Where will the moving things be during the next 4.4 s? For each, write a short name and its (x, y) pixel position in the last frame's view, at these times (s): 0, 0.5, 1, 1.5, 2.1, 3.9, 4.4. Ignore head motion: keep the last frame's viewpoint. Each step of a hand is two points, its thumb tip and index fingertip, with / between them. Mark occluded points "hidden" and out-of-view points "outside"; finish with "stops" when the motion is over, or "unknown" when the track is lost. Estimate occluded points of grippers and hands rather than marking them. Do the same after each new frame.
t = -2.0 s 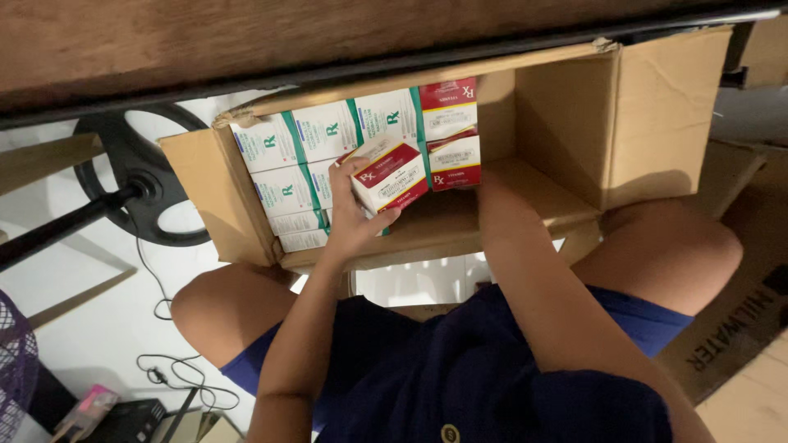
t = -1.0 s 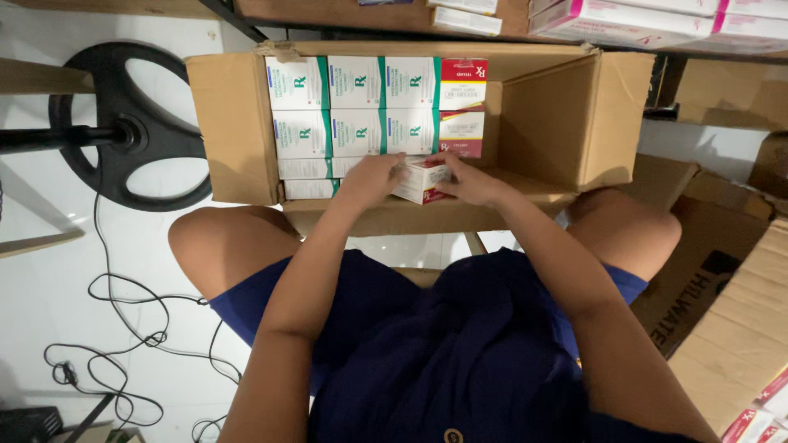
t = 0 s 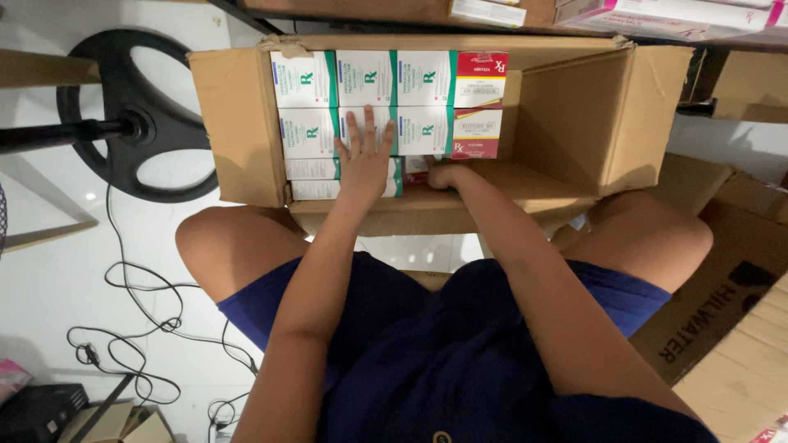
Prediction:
left hand: (372, 161)/(390, 121) (375, 163)/(392, 123) (374, 168)/(389, 128) (511, 82)/outside unknown
right hand: (430, 178)/(427, 152) (416, 182)/(412, 163) (413, 186)/(405, 176) (497, 121)/(482, 88) unknown

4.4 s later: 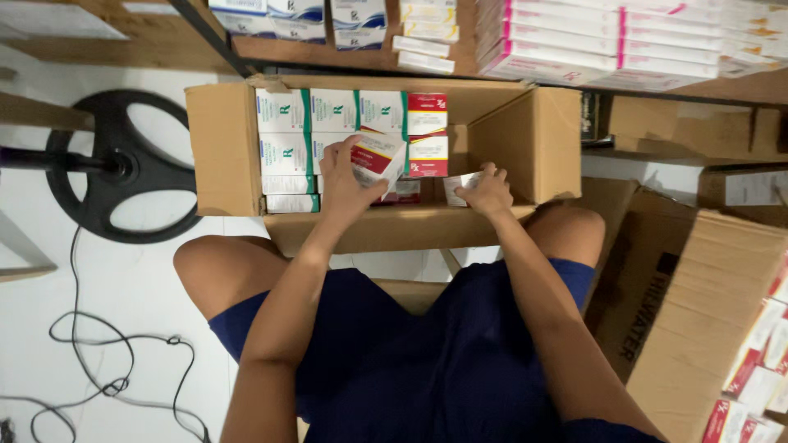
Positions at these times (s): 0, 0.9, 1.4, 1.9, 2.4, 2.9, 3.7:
red and white Rx medicine box: (376, 158) (380, 156) (378, 157) (410, 196) (405, 202) (400, 202) (396, 201)
red and white Rx medicine box: (463, 188) (414, 195) stops
left hand: (382, 186)/(357, 137) (386, 176)/(361, 132) (383, 178)/(361, 135) (414, 201)/(394, 179) (390, 204)/(383, 175) (380, 203)/(382, 186) (381, 207)/(384, 182)
right hand: (457, 193)/(487, 165) (417, 204)/(421, 191) (439, 212)/(441, 208) (427, 206)/(423, 183) (409, 198)/(423, 190) (396, 215)/(395, 210) (409, 211)/(410, 211)

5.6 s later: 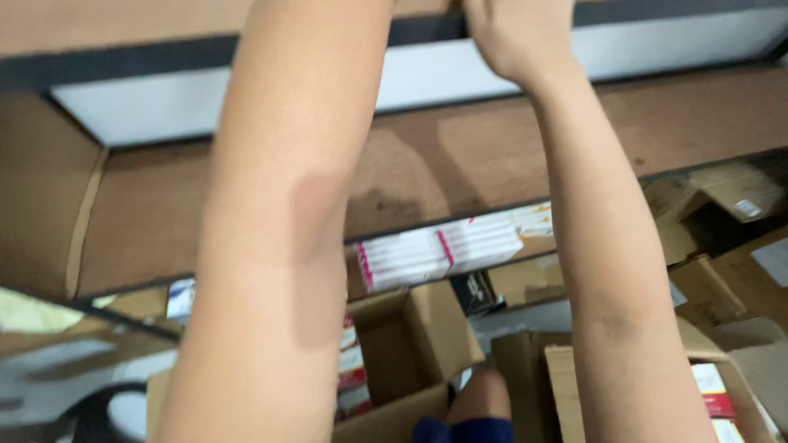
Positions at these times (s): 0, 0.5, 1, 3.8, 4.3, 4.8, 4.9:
red and white Rx medicine box: hidden hidden hidden (271, 411) (300, 386) (307, 385) (308, 389)
red and white Rx medicine box: hidden hidden hidden (384, 386) (381, 380) (364, 393) (359, 395)

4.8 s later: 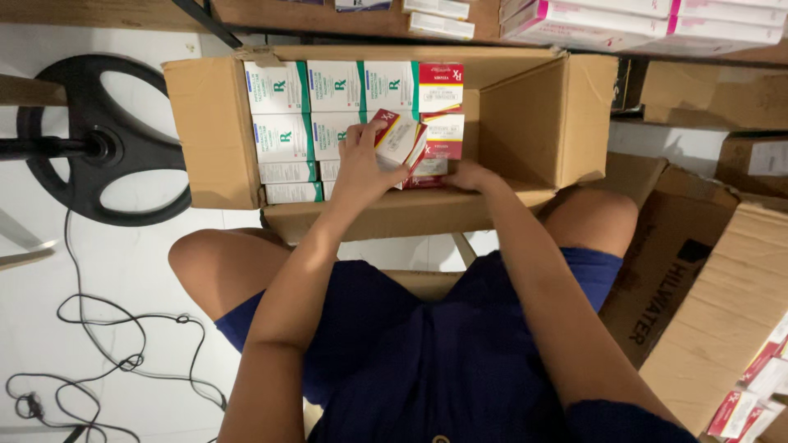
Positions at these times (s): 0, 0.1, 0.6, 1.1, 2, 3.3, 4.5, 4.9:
red and white Rx medicine box: (400, 141) (401, 148) (407, 171) (400, 171) (376, 164) stops
left hand: (404, 171)/(382, 123) (409, 176)/(387, 127) (405, 177)/(384, 148) (387, 177)/(375, 146) outside unknown
right hand: (441, 182)/(439, 169) (452, 181)/(457, 170) (420, 177)/(427, 154) (411, 176)/(419, 173) outside unknown

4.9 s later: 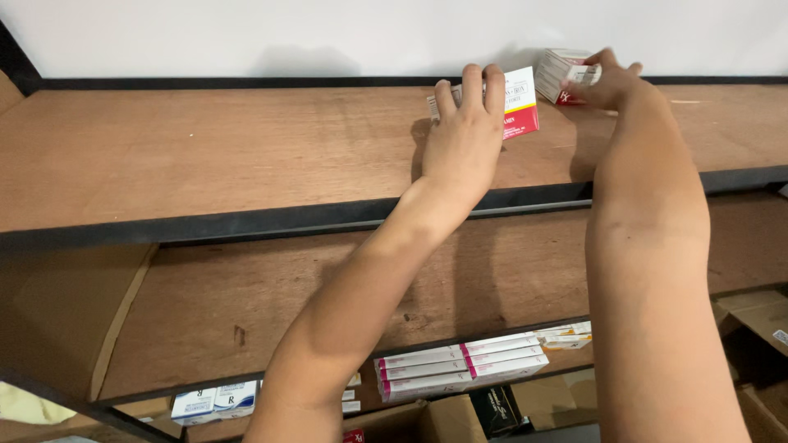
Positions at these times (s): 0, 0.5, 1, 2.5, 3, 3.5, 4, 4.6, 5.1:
red and white Rx medicine box: (507, 105) (503, 97) (561, 309) outside outside outside stops
red and white Rx medicine box: (566, 76) (568, 51) (614, 330) outside (417, 404) (402, 399) (400, 397) (401, 425) (397, 435)
left hand: (480, 140)/(488, 67) (484, 125)/(489, 70) (508, 324)/(513, 305) outside outside/(356, 409) (363, 442)/(343, 407) outside/(337, 413) outside/(314, 442) outside/(288, 428)
right hand: (560, 90)/(591, 63) (581, 41)/(606, 16) (620, 377)/(662, 368) outside (427, 418)/(438, 399) (408, 408)/(419, 395) (420, 402)/(414, 400) (415, 418)/(408, 418) (406, 426)/(410, 424)

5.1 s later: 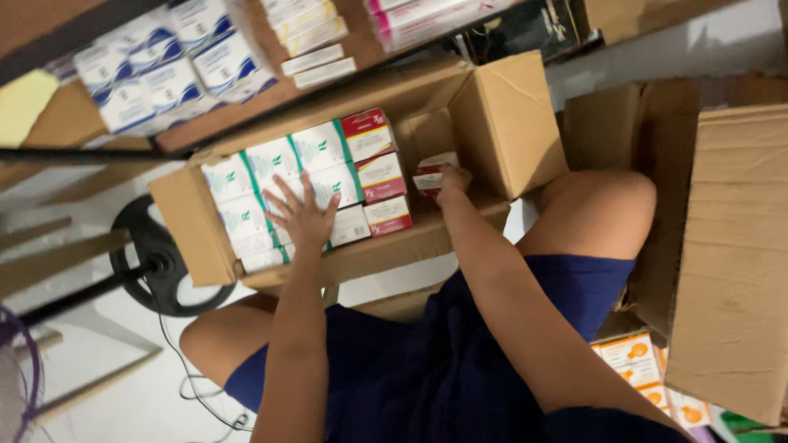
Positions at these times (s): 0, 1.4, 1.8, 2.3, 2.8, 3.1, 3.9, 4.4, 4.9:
red and white Rx medicine box: (435, 175) (417, 144) (417, 144) (417, 144) (417, 144) (417, 144) (417, 144) hidden hidden
open cardboard carton: (363, 182) (363, 182) (363, 182) (363, 182) (358, 192) (355, 193) (350, 203) stops
left hand: (338, 198)/(304, 172) (338, 204)/(299, 177) (364, 191)/(322, 155) (349, 168)/(295, 123) (282, 222)/(251, 200) (246, 236)/(210, 222) (222, 245)/(219, 252) (237, 205)/(212, 192) (257, 172)/(243, 156)
right hand: (443, 163)/(448, 162) (419, 142)/(422, 126) (439, 131)/(430, 112) (434, 153)/(421, 126) (482, 140)/(508, 100) (476, 149)/(494, 142) (481, 159)/(488, 151) (383, 140)/(378, 110) (330, 105)/(304, 57)

